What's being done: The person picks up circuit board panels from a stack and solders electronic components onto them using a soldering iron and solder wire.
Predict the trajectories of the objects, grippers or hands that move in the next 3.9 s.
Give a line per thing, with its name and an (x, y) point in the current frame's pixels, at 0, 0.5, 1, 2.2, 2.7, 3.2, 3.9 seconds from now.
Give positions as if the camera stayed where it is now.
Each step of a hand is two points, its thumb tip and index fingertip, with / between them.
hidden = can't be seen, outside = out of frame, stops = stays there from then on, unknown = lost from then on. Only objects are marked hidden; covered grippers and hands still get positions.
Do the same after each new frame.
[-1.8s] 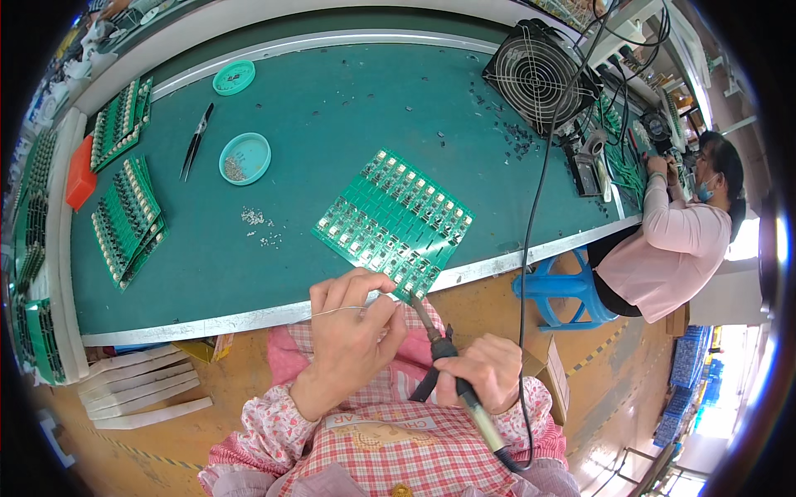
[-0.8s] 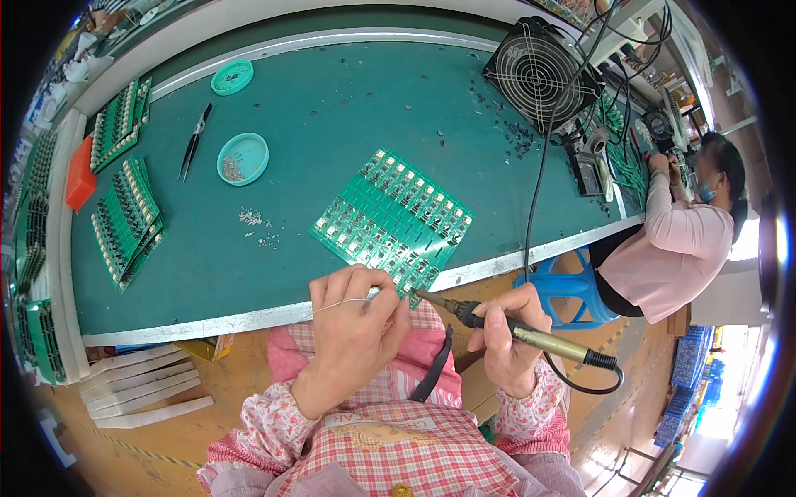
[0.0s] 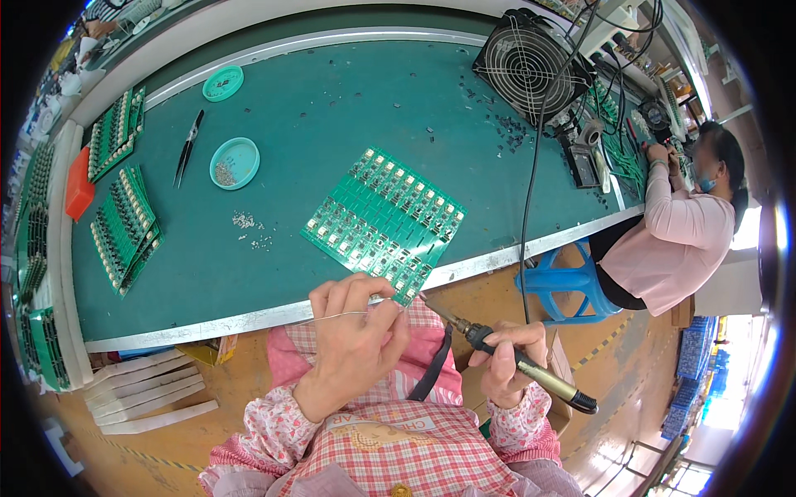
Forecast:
soldering iron: (507, 353) (496, 357) (462, 385) (462, 382) (510, 348) (507, 344) (499, 345)
solder wire: (361, 312) (361, 310) (361, 308) (362, 304) (362, 304) (364, 298) (369, 340)
left hand: (398, 316)/(389, 323) (396, 317)/(392, 317) (395, 316)/(391, 317) (396, 312)/(393, 310) (396, 311)/(391, 312) (399, 306)/(394, 306) (405, 344)/(399, 344)
right hand: (501, 338)/(500, 334) (475, 348)/(482, 341) (443, 372)/(447, 364) (449, 365)/(452, 362) (488, 340)/(492, 332) (489, 334)/(488, 325) (473, 343)/(480, 329)

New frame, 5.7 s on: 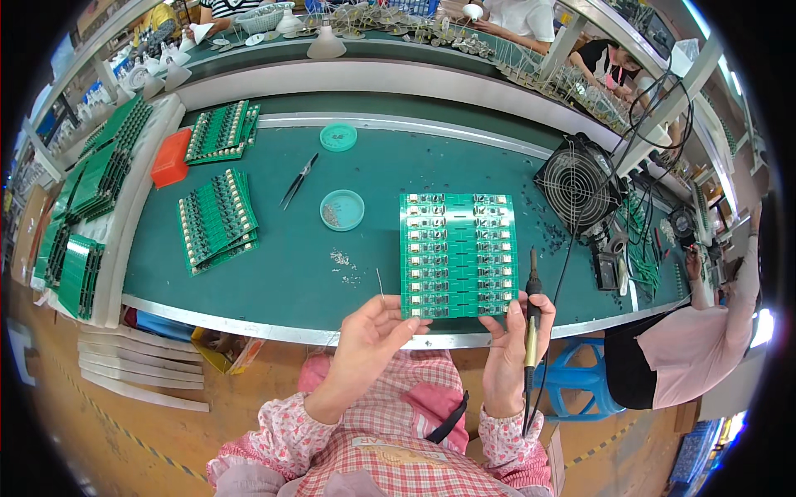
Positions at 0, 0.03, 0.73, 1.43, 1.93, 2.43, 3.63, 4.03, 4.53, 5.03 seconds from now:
green circuit board panel: (458, 256) (457, 255) (459, 267) (442, 282) (436, 287) (444, 300) (439, 311) (454, 287) (453, 294) (451, 300)
soldering iron: (532, 321) (532, 320) (529, 331) (522, 340) (517, 352) (538, 324) (478, 292) (516, 348) (486, 355) (486, 345)
solder wire: (382, 296) (381, 295) (387, 304) (350, 288) (346, 285) (343, 290) (378, 361) (437, 360) (336, 343) (357, 344)
left hand: (415, 322)/(414, 304) (415, 322)/(414, 304) (413, 337)/(416, 317) (383, 318)/(385, 299) (378, 310)/(377, 296) (372, 317)/(379, 309) (424, 379)/(426, 348) (463, 376)/(462, 350) (383, 355)/(373, 358) (386, 339)/(380, 349)
right hand: (516, 305)/(530, 295) (516, 306)/(531, 296) (513, 317)/(527, 306) (500, 333)/(516, 323) (488, 346)/(509, 338) (514, 314)/(528, 304) (473, 309)/(471, 285) (487, 370)/(493, 352) (450, 372)/(459, 358) (460, 357)/(467, 334)

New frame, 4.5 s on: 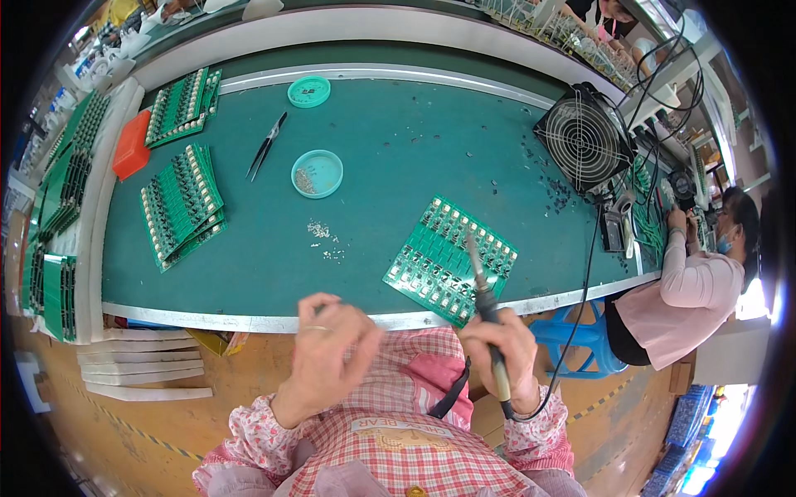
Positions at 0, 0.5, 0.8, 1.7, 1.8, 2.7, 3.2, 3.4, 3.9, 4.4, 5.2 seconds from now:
soldering iron: (491, 329) (490, 318) (490, 356) (443, 368) (440, 370) (481, 362) (450, 372) (448, 375) (519, 311) (505, 282) (524, 328)
solder wire: (323, 329) (347, 327) (346, 326) (352, 327) (352, 327) (358, 326) (357, 325) (354, 325) (344, 317) (346, 314) (356, 327)
left hand: (377, 337)/(365, 342) (379, 318)/(373, 330) (380, 315)/(375, 325) (384, 314)/(380, 316) (384, 315)/(381, 316) (390, 317)/(387, 318) (388, 318)/(387, 314) (388, 317)/(385, 317) (381, 311)/(380, 306) (383, 309)/(379, 306) (391, 318)/(385, 326)
right hand: (452, 349)/(462, 335) (461, 331)/(469, 307) (466, 351)/(478, 334) (430, 351)/(427, 343) (430, 354)/(423, 346) (455, 349)/(463, 341) (439, 358)/(437, 352) (439, 360)/(435, 354) (489, 302)/(503, 293) (470, 270)/(482, 273) (504, 313)/(509, 313)

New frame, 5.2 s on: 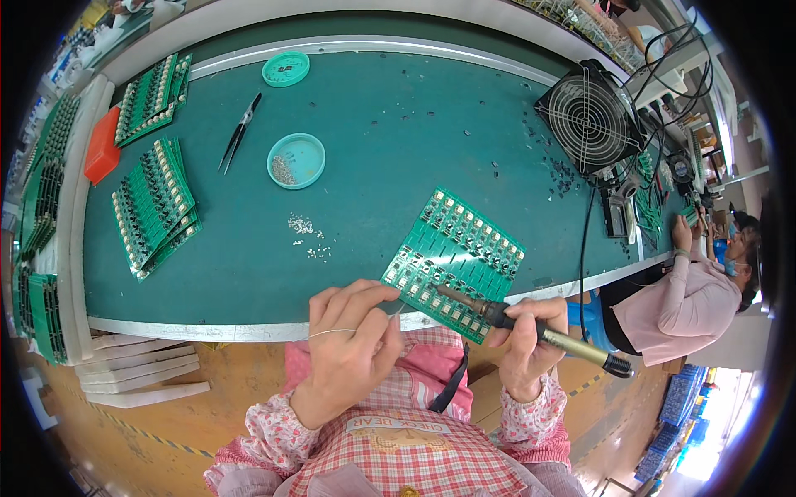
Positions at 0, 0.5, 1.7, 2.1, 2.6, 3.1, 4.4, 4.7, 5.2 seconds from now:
soldering iron: (532, 329) (504, 363) (515, 376) (507, 373) (471, 391) (532, 357) (540, 348) (525, 369) (504, 383)
solder wire: (351, 331) (362, 330) (373, 337) (376, 331) (375, 330) (373, 329) (375, 332) (386, 332) (387, 330)
left hand: (388, 318)/(381, 328) (397, 320)/(392, 325) (407, 328)/(402, 331) (410, 325)/(404, 330) (407, 323)/(405, 326) (406, 322)/(404, 326) (412, 325)/(407, 329) (421, 327)/(416, 330) (420, 324)/(416, 327)
right hand: (511, 313)/(516, 311) (475, 348)/(490, 342) (485, 362)/(499, 354) (475, 359)/(491, 352) (455, 372)/(457, 367) (502, 341)/(511, 336) (525, 336)/(524, 330) (500, 357)/(511, 348) (472, 366)/(487, 361)

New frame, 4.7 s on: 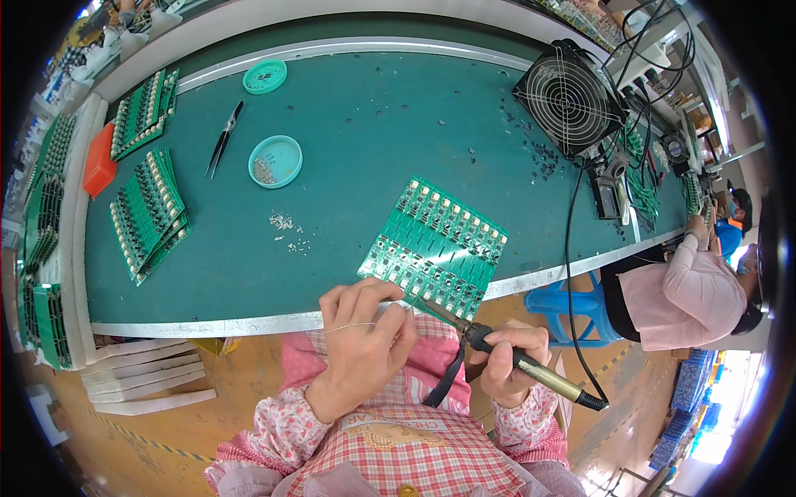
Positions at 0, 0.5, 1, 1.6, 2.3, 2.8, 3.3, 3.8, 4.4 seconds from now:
soldering iron: (512, 355) (490, 371) (479, 381) (489, 370) (508, 374) (508, 369) (507, 369) (486, 382) (517, 376)
solder wire: (369, 323) (371, 322) (370, 323) (370, 321) (372, 329) (381, 326) (380, 325) (382, 323) (380, 338)
left hand: (405, 317)/(399, 320) (404, 315)/(399, 317) (402, 316)/(398, 317) (402, 312)/(399, 314) (404, 322)/(399, 323) (413, 321)/(407, 322) (414, 320)/(409, 319) (412, 318)/(410, 316) (413, 334)/(409, 334)
right hand: (485, 343)/(497, 334) (457, 354)/(470, 348) (459, 370)/(463, 364) (464, 353)/(473, 350) (483, 364)/(493, 358) (484, 358)/(495, 351) (490, 362)/(497, 348) (467, 366)/(472, 363) (487, 368)/(497, 362)

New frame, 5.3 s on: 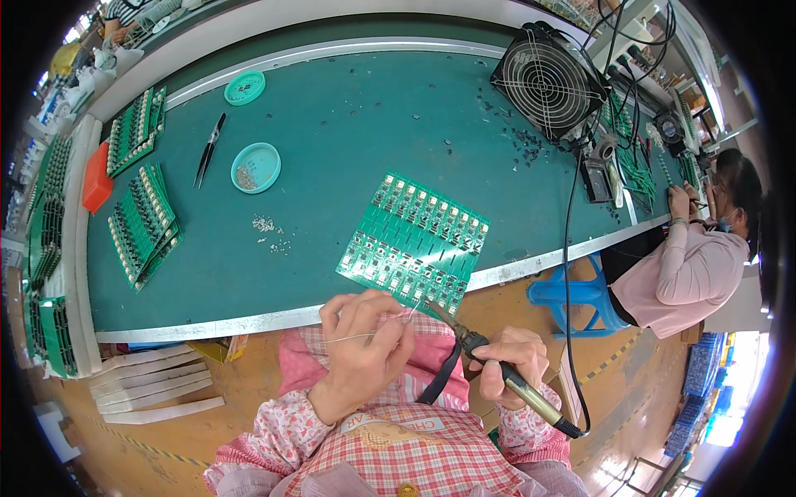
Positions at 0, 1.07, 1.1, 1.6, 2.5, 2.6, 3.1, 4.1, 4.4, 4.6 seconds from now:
green circuit board panel: (414, 245) (410, 242) (410, 242) (411, 242) (406, 236) (399, 240) (427, 244) (392, 242) (398, 254) (380, 247)
soldering iron: (500, 368) (500, 374) (504, 374) (496, 366) (512, 365) (522, 359) (612, 308) (573, 238) (505, 303) (480, 331)
solder wire: (369, 334) (369, 333) (369, 333) (373, 325) (366, 320) (364, 322) hidden hidden (415, 319) (363, 338)
left hand: (405, 328)/(394, 339) (406, 325)/(395, 336) (406, 326)/(395, 336) (409, 319)/(400, 329) (407, 318)/(394, 325) (417, 323)/(396, 320) (462, 321)/(428, 290) (443, 314)/(439, 304) (445, 339)/(441, 328) (409, 351)/(399, 347)
right hand: (480, 357)/(485, 350) (477, 362)/(480, 358) (482, 361)/(486, 358) (477, 358)/(483, 349) (485, 357)/(492, 349) (500, 352)/(504, 343) (617, 295)/(607, 289) (564, 273)/(563, 246) (491, 326)/(484, 313) (467, 350)/(453, 329)

